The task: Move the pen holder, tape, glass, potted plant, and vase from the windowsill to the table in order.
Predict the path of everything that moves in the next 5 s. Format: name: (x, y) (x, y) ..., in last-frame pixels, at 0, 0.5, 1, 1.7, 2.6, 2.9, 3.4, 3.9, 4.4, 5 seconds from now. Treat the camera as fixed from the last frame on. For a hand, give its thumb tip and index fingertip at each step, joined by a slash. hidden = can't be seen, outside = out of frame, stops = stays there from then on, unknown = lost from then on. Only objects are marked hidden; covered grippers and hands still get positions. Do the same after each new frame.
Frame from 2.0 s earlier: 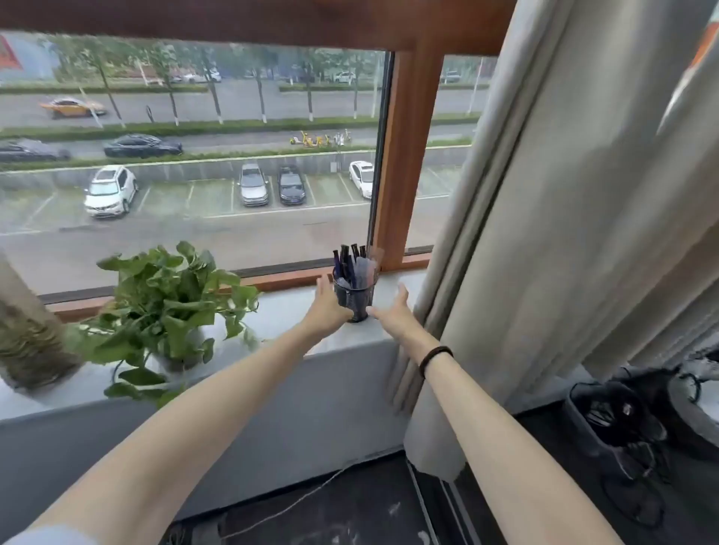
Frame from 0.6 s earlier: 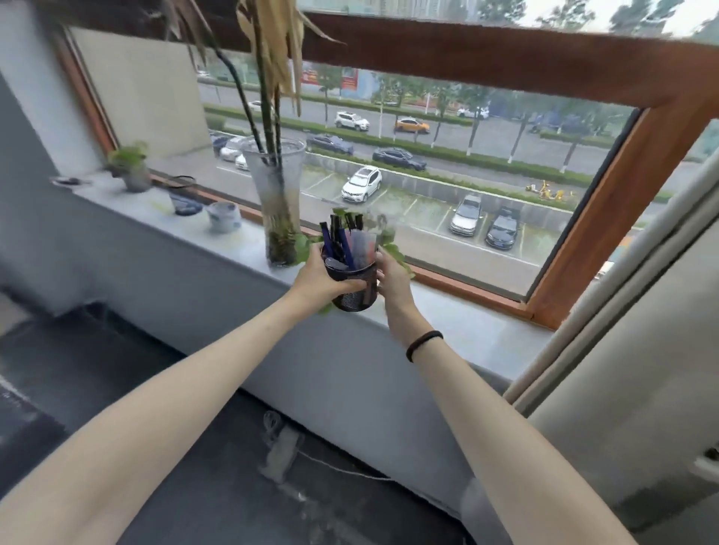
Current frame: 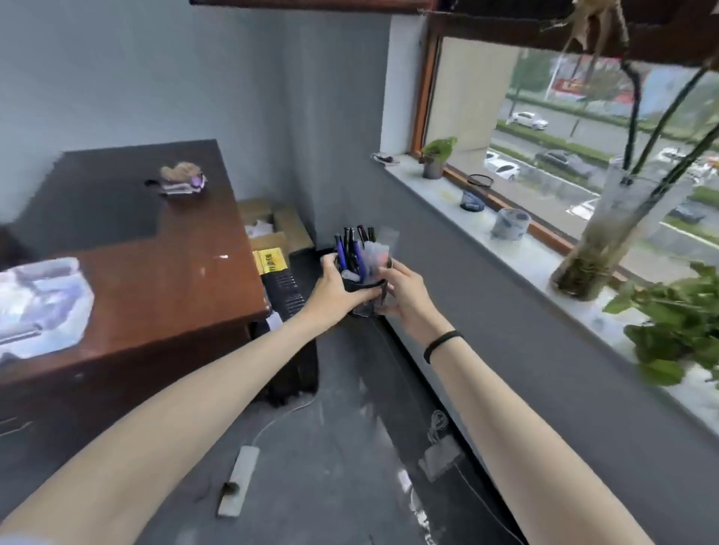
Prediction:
black pen holder full of pens: (363, 281) (251, 275) (231, 274) (220, 250) stops
left hand: (381, 287)/(345, 258) (265, 286)/(234, 268) (243, 282)/(215, 270) (232, 259)/(209, 247) (227, 256)/(202, 247) (233, 263)/(222, 264) (378, 275)/(376, 273) (500, 288)/(498, 281) (490, 228)/(496, 215) (503, 222)/(498, 219)
right hand: (381, 277)/(368, 264) (267, 262)/(255, 259) (256, 251)/(244, 265) (243, 235)/(232, 247) (240, 225)/(242, 237) (255, 223)/(254, 234) (419, 248)/(412, 258) (534, 279)/(528, 287) (512, 226)/(531, 214) (507, 226)/(512, 217)

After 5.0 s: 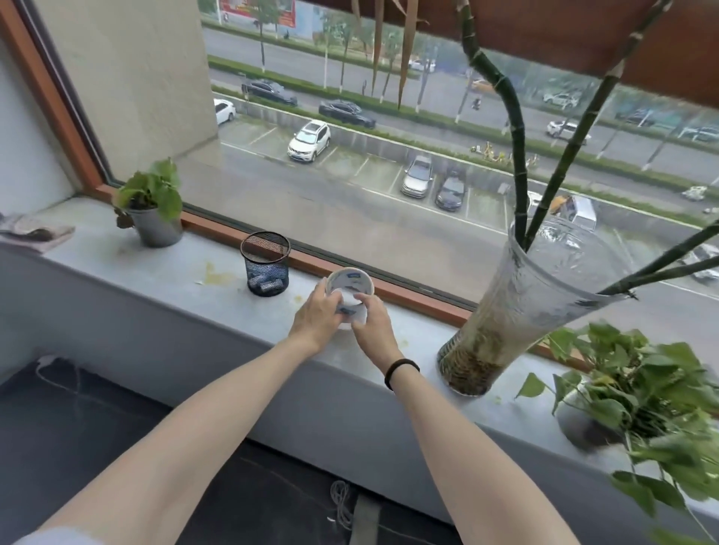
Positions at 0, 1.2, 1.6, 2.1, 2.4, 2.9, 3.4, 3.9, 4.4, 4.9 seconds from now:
roll of clear tape: (349, 294) outside outside outside outside outside outside stops
left hand: (346, 311)/(335, 307) outside outside outside outside outside outside (128, 467)/(108, 428) (237, 294)/(215, 255) (268, 272)/(258, 242)
right hand: (358, 320)/(353, 297) outside outside outside outside outside outside (206, 424)/(209, 381) (255, 288)/(279, 245) (256, 271)/(279, 245)

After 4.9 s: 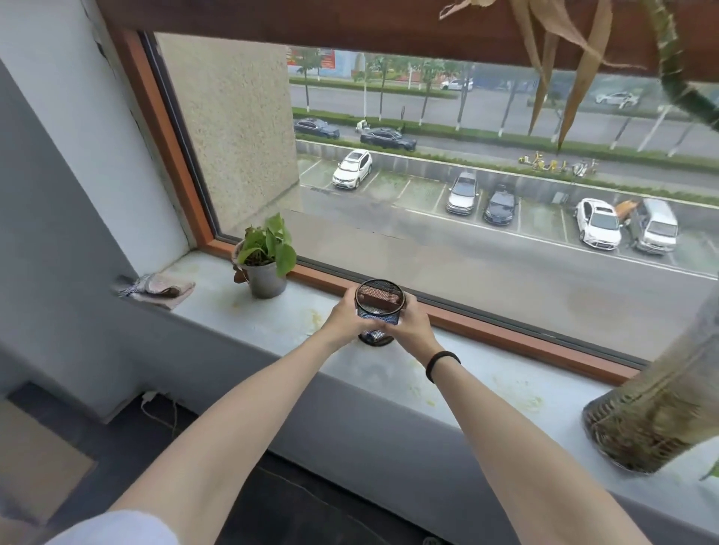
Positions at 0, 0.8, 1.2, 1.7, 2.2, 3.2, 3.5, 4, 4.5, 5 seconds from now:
black mesh cup with small blue items: (379, 311) (289, 497) outside outside outside hidden hidden hidden hidden hidden
left hand: (385, 324)/(368, 292) outside/(278, 519) outside outside outside outside outside outside outside outside
right hand: (374, 325)/(391, 295) outside/(303, 484) outside outside outside outside outside outside outside outside

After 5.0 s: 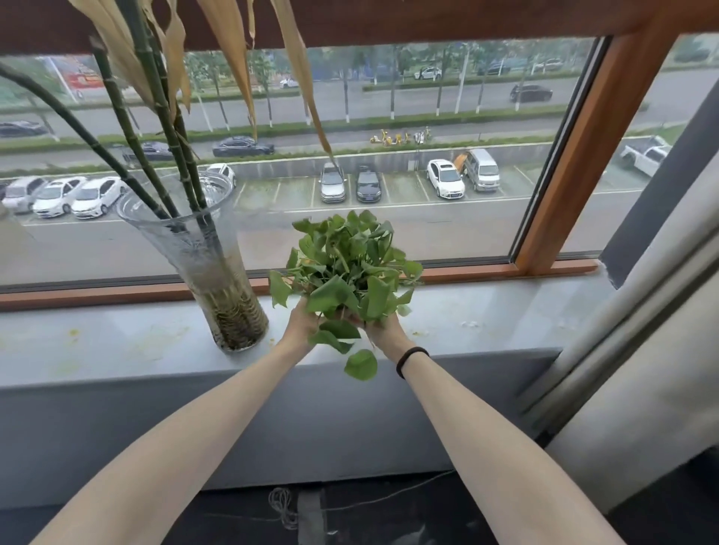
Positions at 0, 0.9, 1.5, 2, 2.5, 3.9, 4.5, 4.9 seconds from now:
large leafy potted plant: (348, 275) (207, 407) outside hidden hidden hidden hidden hidden
left hand: (321, 308)/(332, 301) (182, 461)/(193, 440) outside unknown
right hand: (351, 315)/(357, 300) (235, 452)/(233, 435) outside unknown

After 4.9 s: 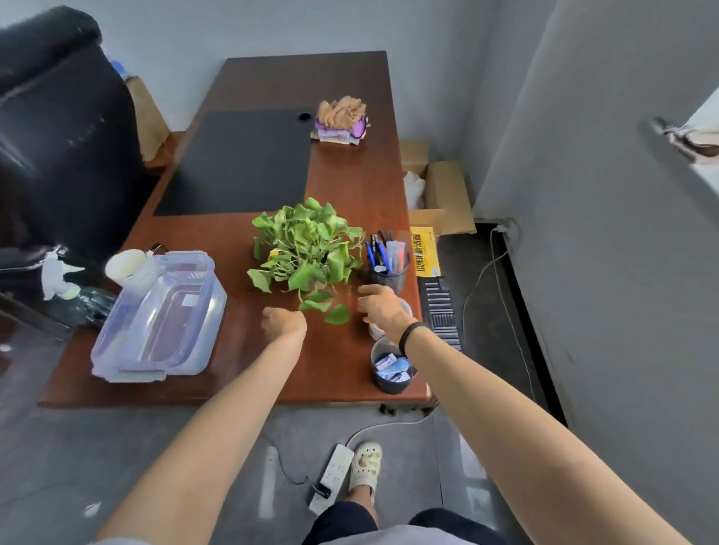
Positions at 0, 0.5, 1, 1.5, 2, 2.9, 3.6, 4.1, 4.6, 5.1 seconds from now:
small potted plant: outside outside outside outside outside outside outside (392, 264) (291, 347) (282, 359)
left hand: (290, 318)/(274, 316) (540, 316)/(544, 299) outside outside outside outside outside/(699, 187) (433, 305)/(347, 254) (300, 387)/(256, 339) (300, 398)/(253, 374)
right hand: (359, 305)/(355, 295) (579, 332)/(568, 318) outside outside outside outside outside (432, 300)/(421, 294) (340, 355)/(321, 348) (334, 320)/(313, 336)

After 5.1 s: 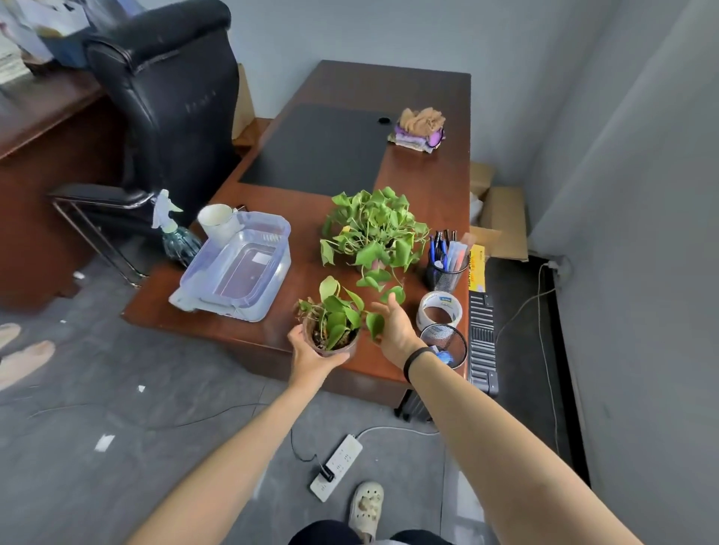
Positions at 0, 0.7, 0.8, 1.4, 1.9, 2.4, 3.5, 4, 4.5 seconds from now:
small potted plant: (333, 324) (343, 317) (344, 315) (349, 310) (349, 310) (349, 310) hidden hidden hidden
left hand: (346, 358)/(309, 328) (376, 342)/(323, 323) (378, 344)/(329, 325) (381, 349)/(332, 333) (394, 396)/(370, 384) outside/(706, 509) unknown
right hand: (390, 296)/(367, 308) (393, 307)/(379, 327) (396, 304)/(382, 323) (401, 310)/(387, 330) (450, 347)/(416, 362) outside unknown

